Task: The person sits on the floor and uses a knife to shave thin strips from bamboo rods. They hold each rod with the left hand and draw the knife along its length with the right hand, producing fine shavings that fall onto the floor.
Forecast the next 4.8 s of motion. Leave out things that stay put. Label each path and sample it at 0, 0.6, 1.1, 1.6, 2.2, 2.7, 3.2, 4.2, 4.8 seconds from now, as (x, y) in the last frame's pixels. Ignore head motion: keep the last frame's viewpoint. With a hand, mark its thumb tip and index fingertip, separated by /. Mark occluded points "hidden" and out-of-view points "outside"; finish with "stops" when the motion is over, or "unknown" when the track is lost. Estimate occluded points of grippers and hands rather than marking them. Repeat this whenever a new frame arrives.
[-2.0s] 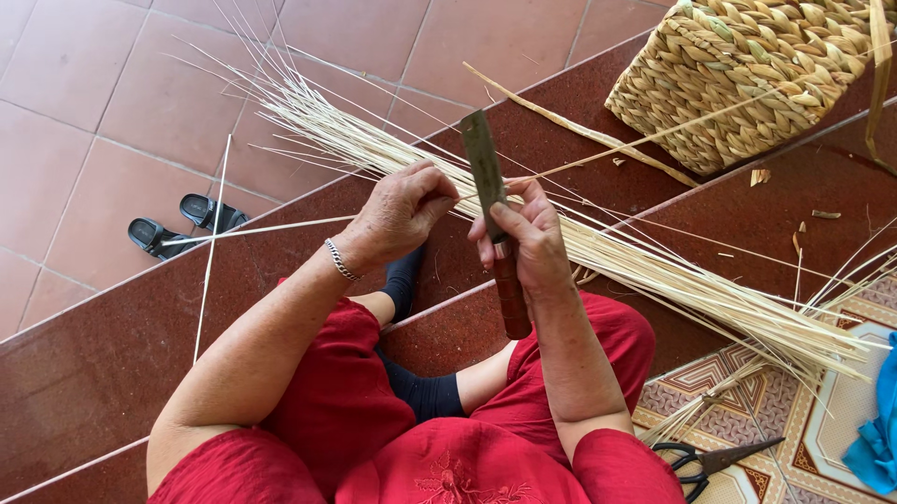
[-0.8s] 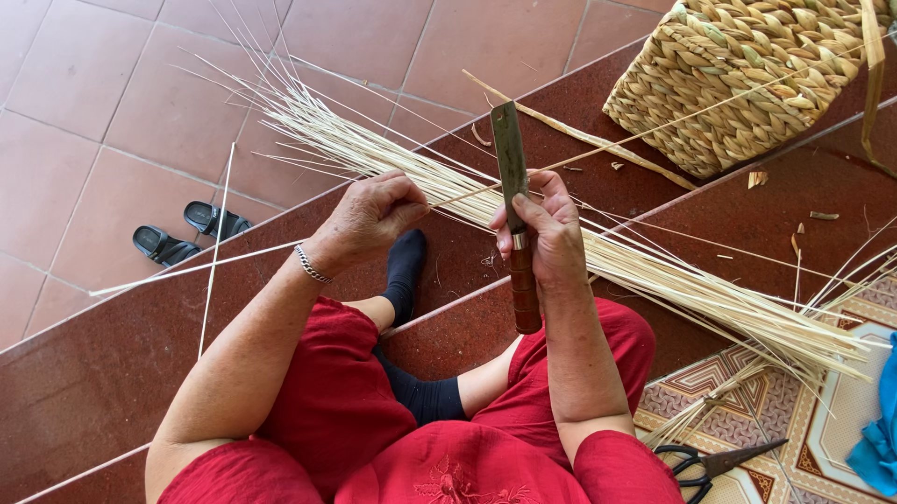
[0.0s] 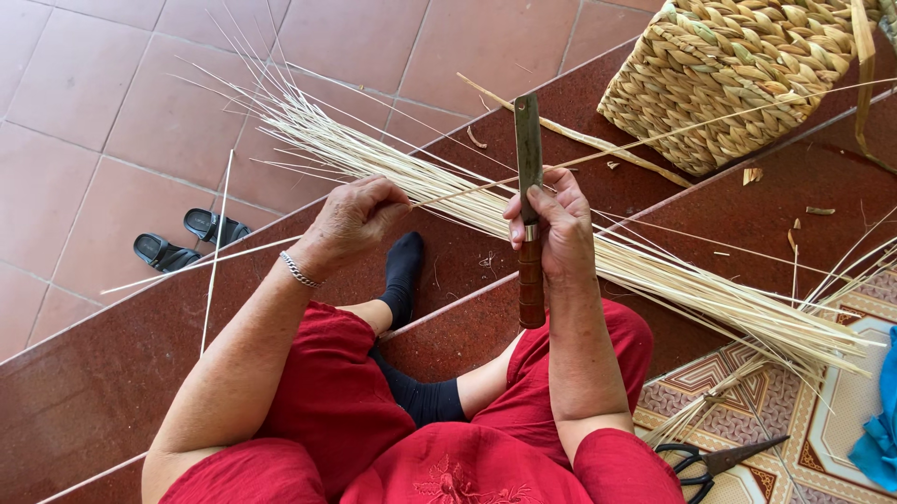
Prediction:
knife with wooden handle: (530, 211) (471, 242) (502, 222) (483, 234) (535, 208) (561, 201) (473, 242) (499, 222) (521, 211)
thin bamboo strip: (474, 189) (485, 197) (471, 198) (493, 193) (464, 194) (461, 181) (445, 211) (450, 203) (446, 200)
left hand: (404, 208)/(404, 202) (438, 220)/(441, 207) (424, 222)/(427, 210) (437, 220)/(438, 211) (399, 216)/(403, 208) (397, 208)/(402, 200) (432, 220)/(437, 210) (419, 224)/(425, 210) (397, 218)/(402, 209)
right hand: (535, 184)/(537, 171) (471, 221)/(469, 201) (503, 199)/(502, 186) (484, 211)/(485, 199) (541, 183)/(543, 174) (567, 175)/(564, 152) (470, 221)/(467, 202) (500, 198)/(502, 191) (525, 189)/(527, 175)

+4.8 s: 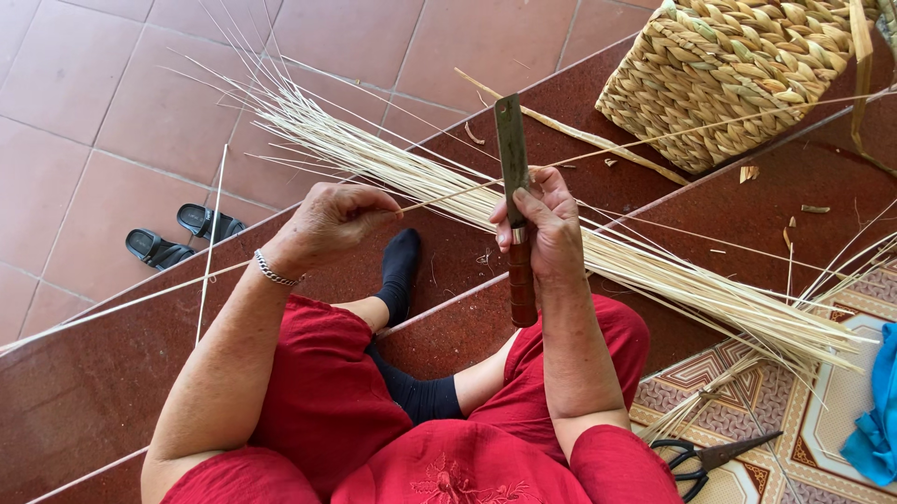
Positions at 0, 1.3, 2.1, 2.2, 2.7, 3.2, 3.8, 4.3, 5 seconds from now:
knife with wooden handle: (517, 210) (521, 208) (517, 211) (531, 205) (562, 195) (600, 186) (469, 240) (497, 223) (519, 213)
thin bamboo strip: (442, 199) (435, 201) (438, 201) (439, 197) (448, 188) (450, 178) (435, 214) (458, 203) (472, 197)
left hand: (392, 217)/(397, 208) (394, 220)/(400, 212) (388, 217)/(395, 210) (383, 217)/(388, 210) (367, 212)/(373, 207) (356, 204)/(358, 196) (438, 218)/(447, 206) (426, 224)/(431, 216) (415, 225)/(418, 217)
right hand: (521, 187)/(523, 174) (527, 186)/(531, 174) (521, 186)/(525, 173) (535, 182)/(541, 168) (569, 169)/(574, 160) (611, 163)/(616, 144) (466, 223)/(463, 201) (498, 203)/(498, 187) (519, 190)/(519, 178)

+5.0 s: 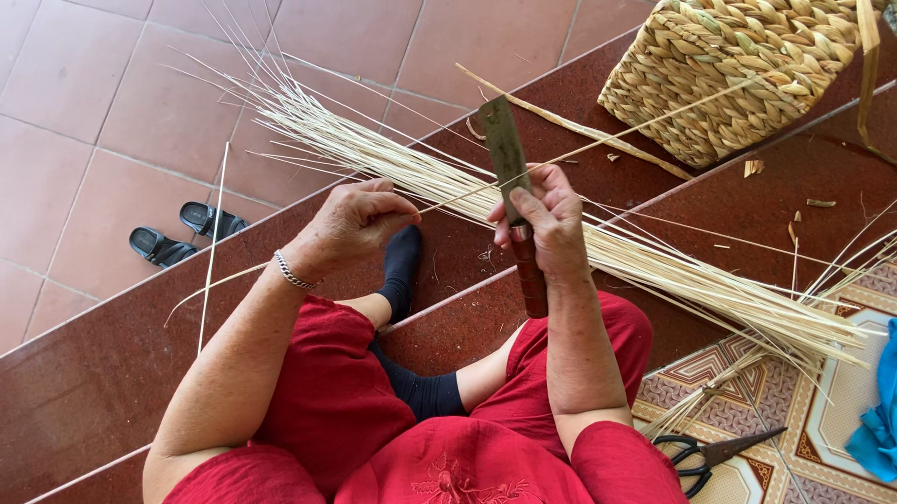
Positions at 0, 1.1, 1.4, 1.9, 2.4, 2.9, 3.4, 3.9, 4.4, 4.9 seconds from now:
knife with wooden handle: (517, 209) (590, 188) (600, 185) (635, 185) (640, 188) (482, 230) (497, 226) (499, 218) (501, 215) (477, 236)
thin bamboo strip: (469, 193) (448, 166) (453, 165) (388, 152) (353, 178) (446, 200) (452, 189) (451, 190) (453, 188) (443, 196)
left hand: (412, 223)/(416, 215) (333, 191)/(334, 180) (319, 184)/(319, 176) (249, 171)/(247, 166) (247, 150)/(247, 150) (437, 209)/(439, 200) (429, 209)/(430, 200) stops
right hand: (517, 186)/(517, 174) (599, 164)/(597, 145) (609, 164)/(599, 153) (650, 159)/(656, 123) (654, 165)/(665, 124) (482, 215)/(478, 170) (497, 206)/(521, 155) (492, 203)/(503, 160) (500, 200)/(510, 155) (475, 216)/(468, 170)

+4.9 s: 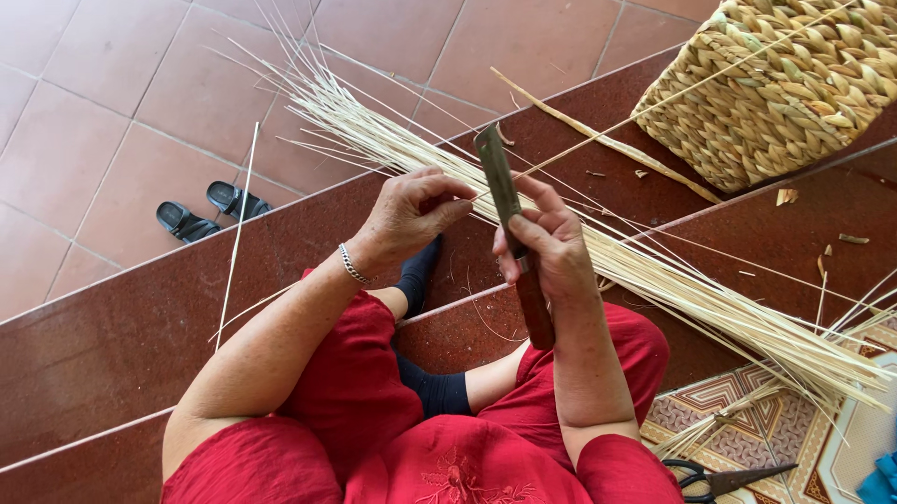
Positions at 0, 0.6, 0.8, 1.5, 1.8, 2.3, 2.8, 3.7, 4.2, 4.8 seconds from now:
knife with wooden handle: (514, 237) (537, 228) (528, 232) (525, 232) (552, 218) (554, 216) (528, 223) (563, 204) (549, 220) (568, 218)
thin bamboo strip: (484, 193) (495, 189) (502, 195) (500, 195) (500, 195) (512, 190) (495, 193) (33, 247) (211, 290) (278, 227)
left hand: (469, 206)/(470, 193) (458, 209)/(464, 200) (463, 213)/(467, 204) (458, 214)/(464, 202) (451, 211)/(455, 201) (449, 212)/(453, 203) (450, 211)/(453, 202) (77, 211)/(69, 211) (212, 293)/(217, 283) (265, 250)/(278, 246)
right hand: (515, 216)/(511, 169) (539, 206)/(535, 162) (526, 215)/(522, 179) (521, 211)/(522, 184) (552, 200)/(555, 169) (558, 192)/(555, 178) (528, 202)/(524, 183) (565, 184)/(569, 155) (546, 195)/(542, 173) (568, 193)/(563, 171)

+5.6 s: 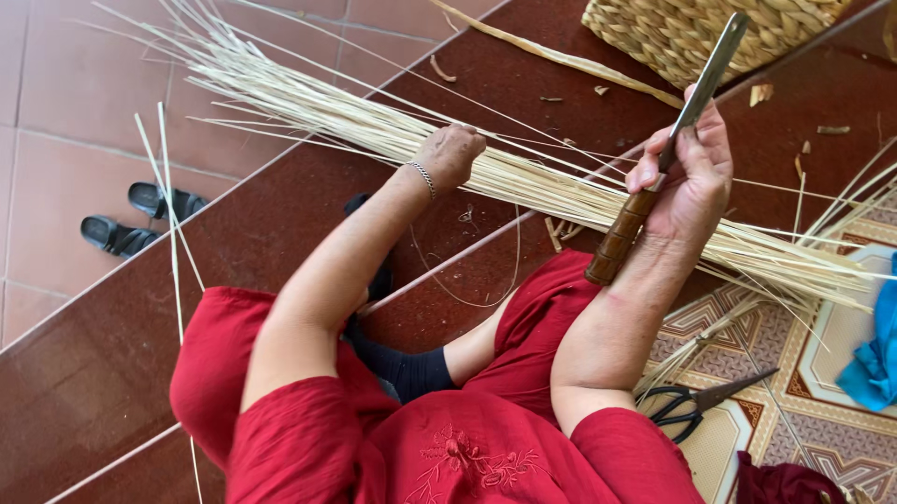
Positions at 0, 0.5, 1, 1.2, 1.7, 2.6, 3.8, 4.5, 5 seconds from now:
knife with wooden handle: (669, 150) (683, 129) (640, 156) (553, 192) (490, 223) (501, 192) (510, 177) (485, 190) (540, 169)
thin bamboo strip: (491, 136) (517, 130) (545, 93) (509, 97) (437, 175) (452, 165) (423, 168) (410, 182) (366, 193)
left hand: (465, 151)/(473, 154) (506, 133)/(523, 123) (535, 92)/(535, 88) (482, 102)/(485, 95) (411, 190)/(410, 180) (384, 194)/(384, 187) (355, 196)/(351, 189) (369, 202)/(369, 195) (341, 202)/(341, 196)
right hand: (691, 126)/(694, 94) (706, 106)/(713, 67) (653, 130)/(649, 104) (560, 165)/(556, 128) (485, 198)/(480, 148) (507, 167)/(502, 144) (516, 152)/(517, 136) (490, 167)/(491, 153) (545, 146)/(550, 132)

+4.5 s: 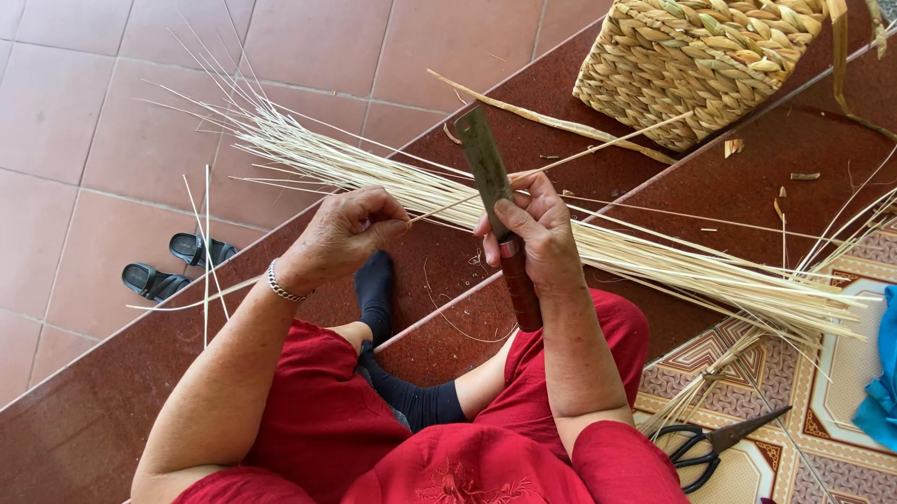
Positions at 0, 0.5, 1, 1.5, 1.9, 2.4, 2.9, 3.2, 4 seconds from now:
knife with wooden handle: (500, 220) (548, 202) (597, 193) (467, 241) (610, 186) (446, 256) (466, 239) (494, 222) (564, 194)
thin bamboo strip: (437, 210) (400, 219) (377, 220) (437, 209) (467, 197) (468, 204) (483, 196) (500, 189) (492, 188)
left hand: (402, 228)/(401, 223) (378, 229)/(377, 224) (355, 229)/(356, 222) (424, 217)/(427, 210) (355, 232)/(360, 231) (424, 230)/(430, 217) (414, 237)/(413, 228) (398, 236)/(400, 229) (358, 232)/(363, 228)
right hand: (505, 200)/(506, 189) (552, 183)/(555, 172) (609, 170)/(614, 160) (464, 218)/(461, 180) (622, 160)/(620, 140) (442, 238)/(435, 217) (468, 220)/(460, 205) (496, 205)/(493, 194) (572, 174)/(571, 168)

